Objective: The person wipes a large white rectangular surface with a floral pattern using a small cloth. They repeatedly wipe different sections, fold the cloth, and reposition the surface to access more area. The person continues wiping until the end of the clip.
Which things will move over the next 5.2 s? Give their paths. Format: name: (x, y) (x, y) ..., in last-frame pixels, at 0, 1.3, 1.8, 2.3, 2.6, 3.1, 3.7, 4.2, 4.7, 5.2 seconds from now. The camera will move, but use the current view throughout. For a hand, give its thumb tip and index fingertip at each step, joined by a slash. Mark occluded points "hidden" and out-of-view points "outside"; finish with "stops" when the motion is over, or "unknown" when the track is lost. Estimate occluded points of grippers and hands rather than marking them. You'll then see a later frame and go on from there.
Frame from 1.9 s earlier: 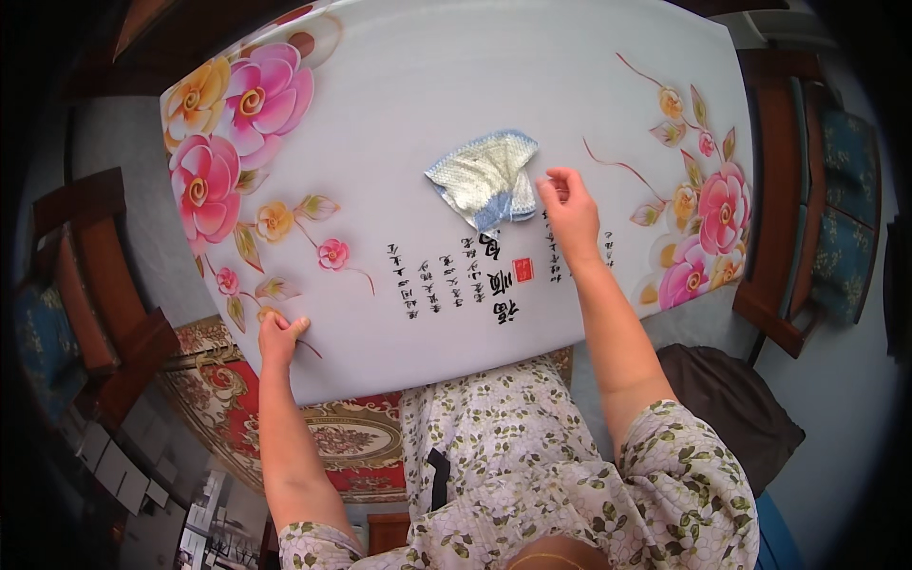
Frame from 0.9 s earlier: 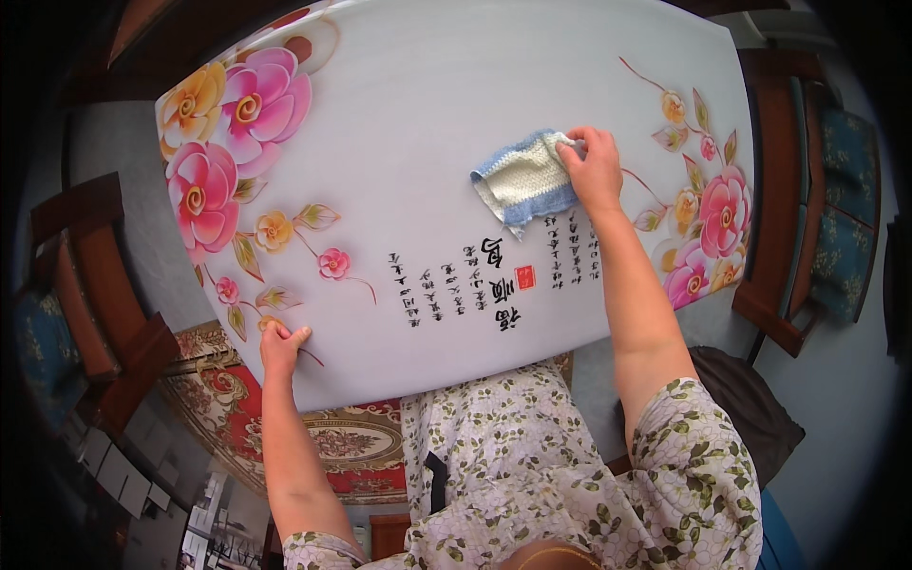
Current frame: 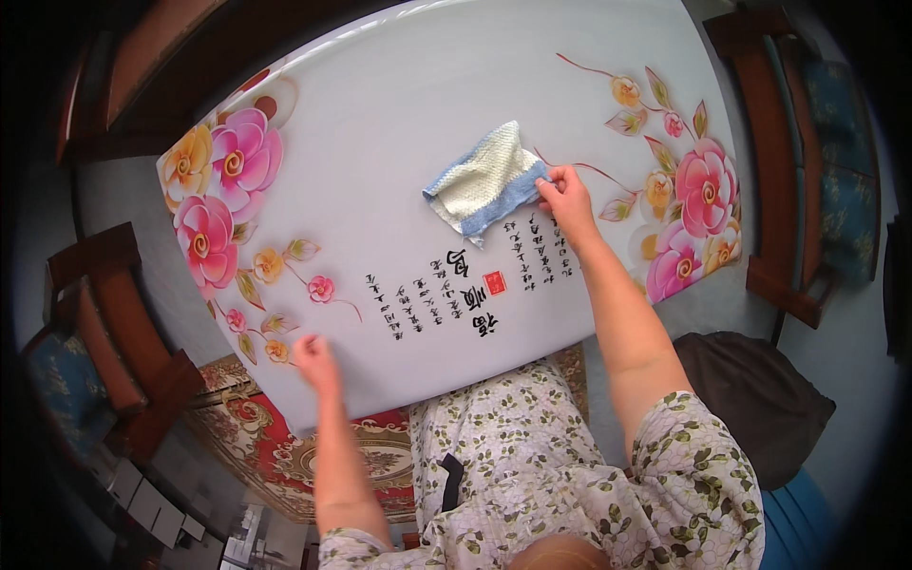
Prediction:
white and blue striped cloth: (484, 182) (501, 192) (555, 57) (609, 12) (464, 32) (664, 120) (678, 234) (665, 274) (516, 306) (413, 307)
left hand: (323, 338)/(315, 338) (342, 197)/(316, 181) (343, 191)/(310, 177) (345, 198)/(311, 182) (340, 193)/(307, 180) (337, 195)/(306, 182) (340, 177)/(304, 169) (273, 320)/(257, 328) (302, 350)/(278, 358) (318, 351)/(290, 349)
right hand: (538, 185)/(545, 178) (482, 212)/(489, 181) (527, 63)/(534, 45) (598, 23)/(608, 13) (442, 56)/(441, 49) (635, 115)/(645, 109) (660, 224)/(671, 224) (638, 263)/(655, 255) (512, 319)/(515, 299) (416, 328)/(405, 306)

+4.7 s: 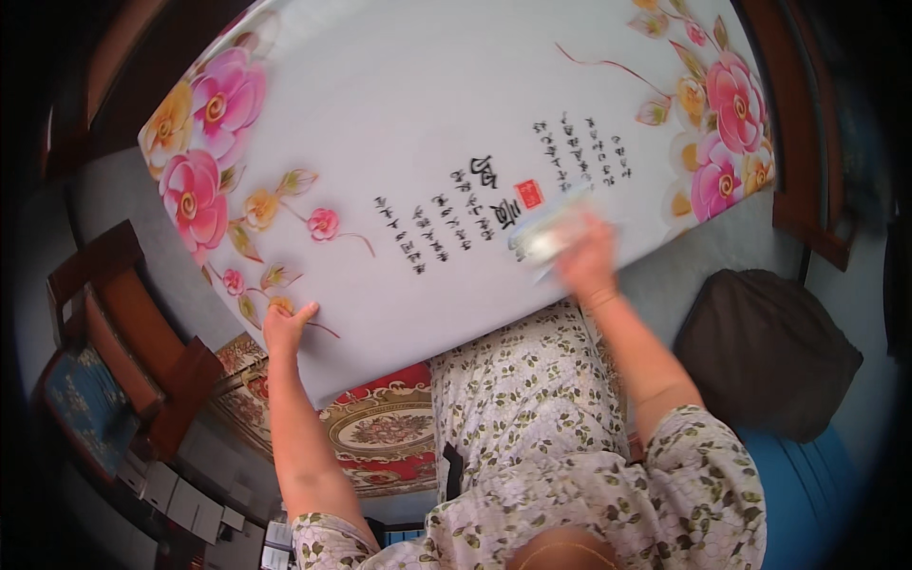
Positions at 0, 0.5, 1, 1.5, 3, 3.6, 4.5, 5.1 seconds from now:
white and blue striped cloth: (553, 232) (430, 243) (320, 201) (222, 166) (406, 85) (400, 93) (404, 85) (406, 98)
white floral table cover: (453, 120) (453, 120) (453, 120) (453, 120) (426, 78) (434, 91) (439, 87) (442, 98)
left hand: (313, 306)/(288, 319) (331, 304)/(301, 307) (334, 305)/(304, 306) (337, 304)/(308, 304) (343, 375)/(349, 367) (338, 378)/(342, 376) (306, 279)/(269, 274) (319, 295)/(281, 291)
right hand: (550, 247)/(551, 223) (442, 264)/(427, 239) (342, 219)/(319, 208) (238, 198)/(219, 187) (419, 111)/(394, 85) (411, 120)/(387, 94) (415, 115)/(393, 88) (417, 125)/(392, 100)

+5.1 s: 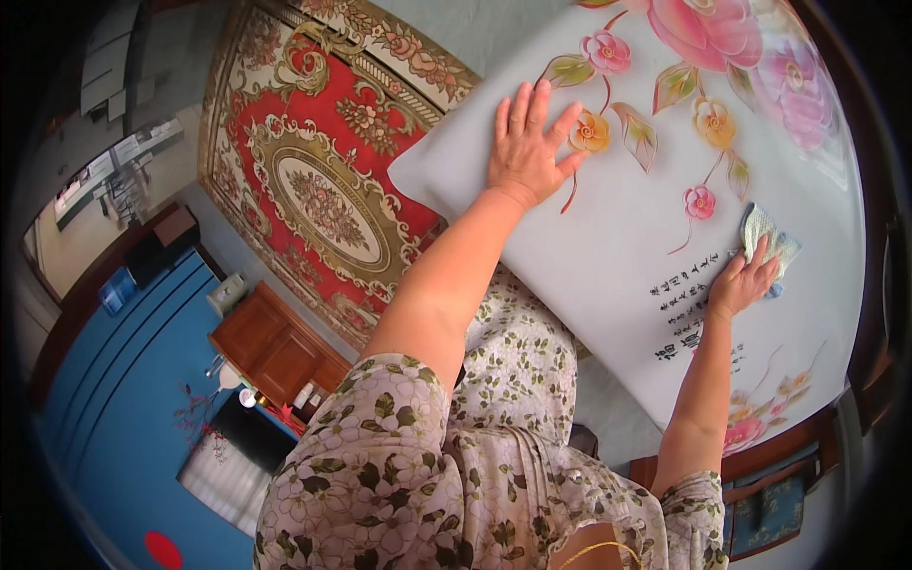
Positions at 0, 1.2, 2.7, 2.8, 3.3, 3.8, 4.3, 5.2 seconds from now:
white and blue striped cloth: (767, 248) (766, 253) (755, 243) (756, 243) (752, 242) stops
white floral table cover: (752, 254) (751, 275) (732, 264) (732, 264) (712, 250) (754, 250) (753, 252) (742, 259)
left hand: (580, 155)/(579, 107) (482, 103)/(478, 106) (430, 168)/(456, 154) (428, 168)/(454, 155) (394, 170)/(384, 174) unknown
right hand: (744, 250)/(765, 234) (742, 260)/(764, 243) (730, 252)/(753, 235) (730, 252)/(753, 236) (724, 251)/(749, 234) (718, 255)/(741, 238) (718, 259)/(739, 240) (721, 252)/(747, 235)

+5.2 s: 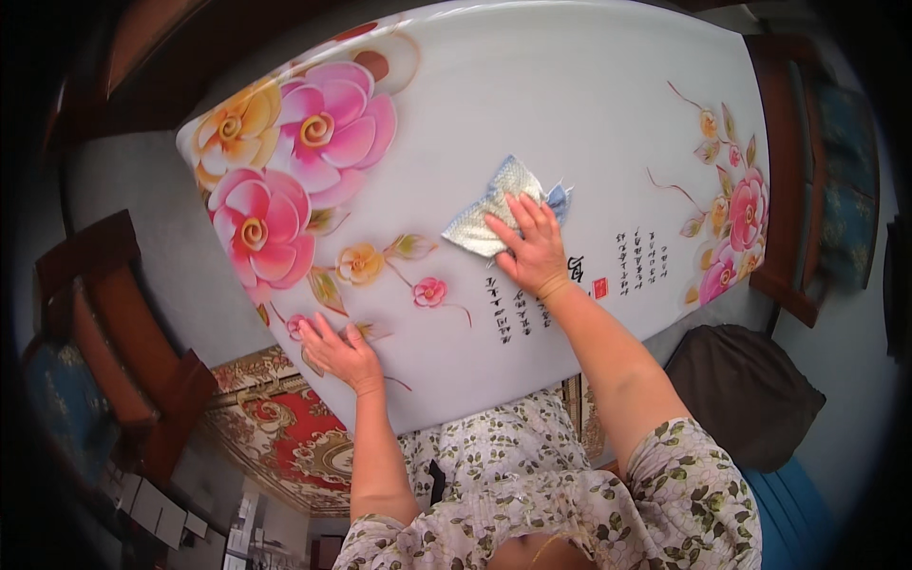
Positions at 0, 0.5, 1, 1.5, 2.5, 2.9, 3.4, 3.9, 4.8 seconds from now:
white and blue striped cloth: (503, 211) (485, 232) (488, 232) (529, 215) (560, 226) (505, 284) (506, 275) (505, 279) (506, 268)
left hand: (346, 320)/(313, 308) (347, 318)/(313, 310) (509, 289)/(500, 272) (513, 260)/(511, 251) (504, 333)/(508, 329) (464, 326)/(459, 319) (445, 270)/(435, 259) (451, 265)/(444, 260) (446, 238)/(444, 237)
right hand: (502, 248)/(489, 218) (488, 279)/(478, 247) (564, 230)/(567, 223) (606, 220)/(614, 229) (664, 294)/(663, 284) (583, 292)/(581, 289) (571, 235)/(573, 220) (546, 245)/(548, 239) (557, 242)/(563, 230)

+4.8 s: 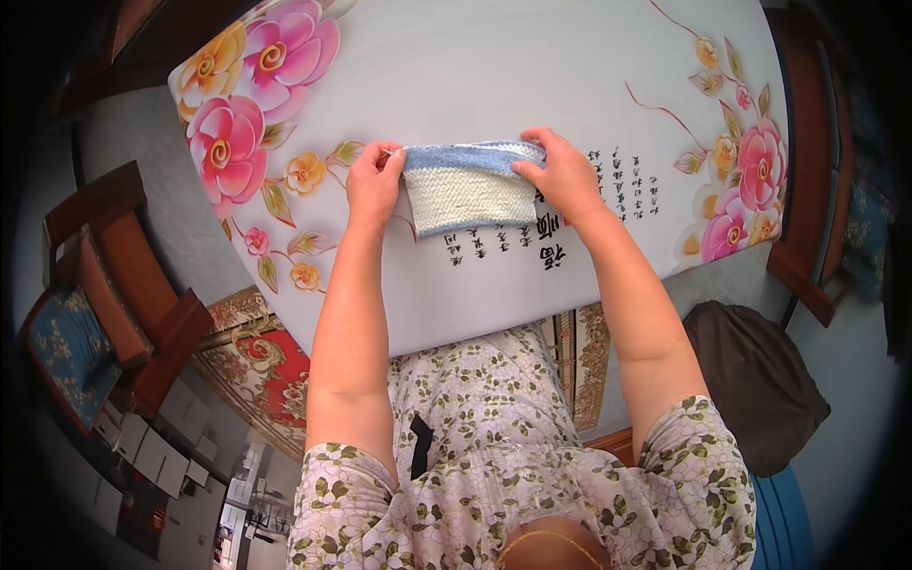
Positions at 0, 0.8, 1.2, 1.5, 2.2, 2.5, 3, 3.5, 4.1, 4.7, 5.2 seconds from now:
white and blue striped cloth: (469, 188) (465, 217) (515, 149) (516, 145) (638, 162) (647, 103) (612, 96) stops
left hand: (400, 151)/(401, 151) (390, 162)/(390, 152) (384, 108)/(373, 90) (330, 139)/(300, 126) (334, 137)/(300, 125) unknown
right hand: (521, 157)/(531, 147) (522, 243)/(532, 234) (592, 197)/(597, 177) (514, 193)/(507, 172) (684, 160)/(662, 140) (655, 132)/(651, 115) (533, 184)/(540, 182) (612, 210)/(631, 218) stops

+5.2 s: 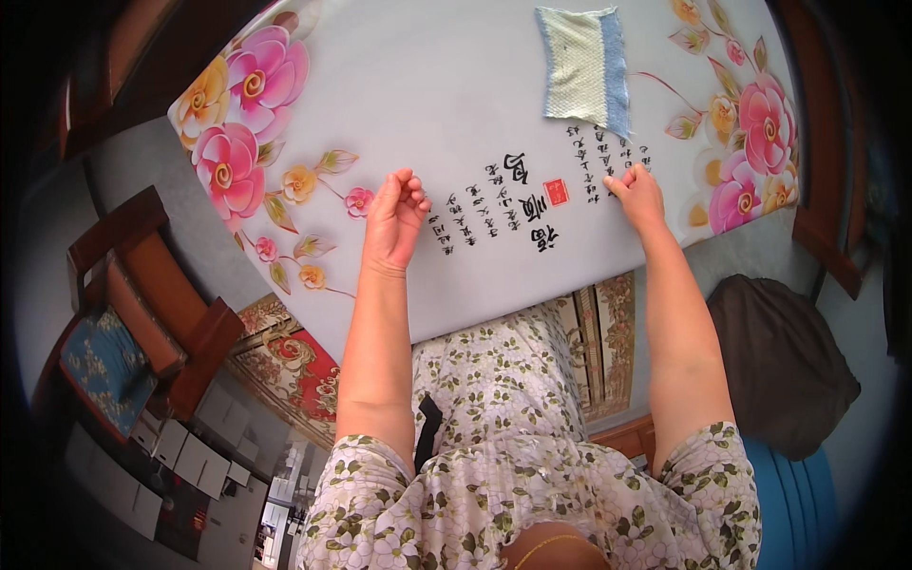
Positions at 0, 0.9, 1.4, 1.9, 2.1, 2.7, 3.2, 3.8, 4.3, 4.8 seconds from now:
white and blue striped cloth: (586, 68) (586, 68) outside outside outside outside outside (601, 2) (443, 137) (468, 242)
left hand: (390, 176)/(408, 173) (313, 98)/(310, 100) (320, 107)/(316, 107) (325, 107)/(323, 108) (322, 109)/(318, 111) (326, 104)/(323, 106) (324, 103)/(321, 104) (305, 102)/(303, 106) (297, 98)/(294, 99) (281, 94)/(280, 95)
right hand: (606, 181)/(628, 187) (601, 122)/(614, 96) outside outside outside outside outside (580, 26)/(584, 7) (442, 170)/(427, 144) (479, 268)/(470, 248)

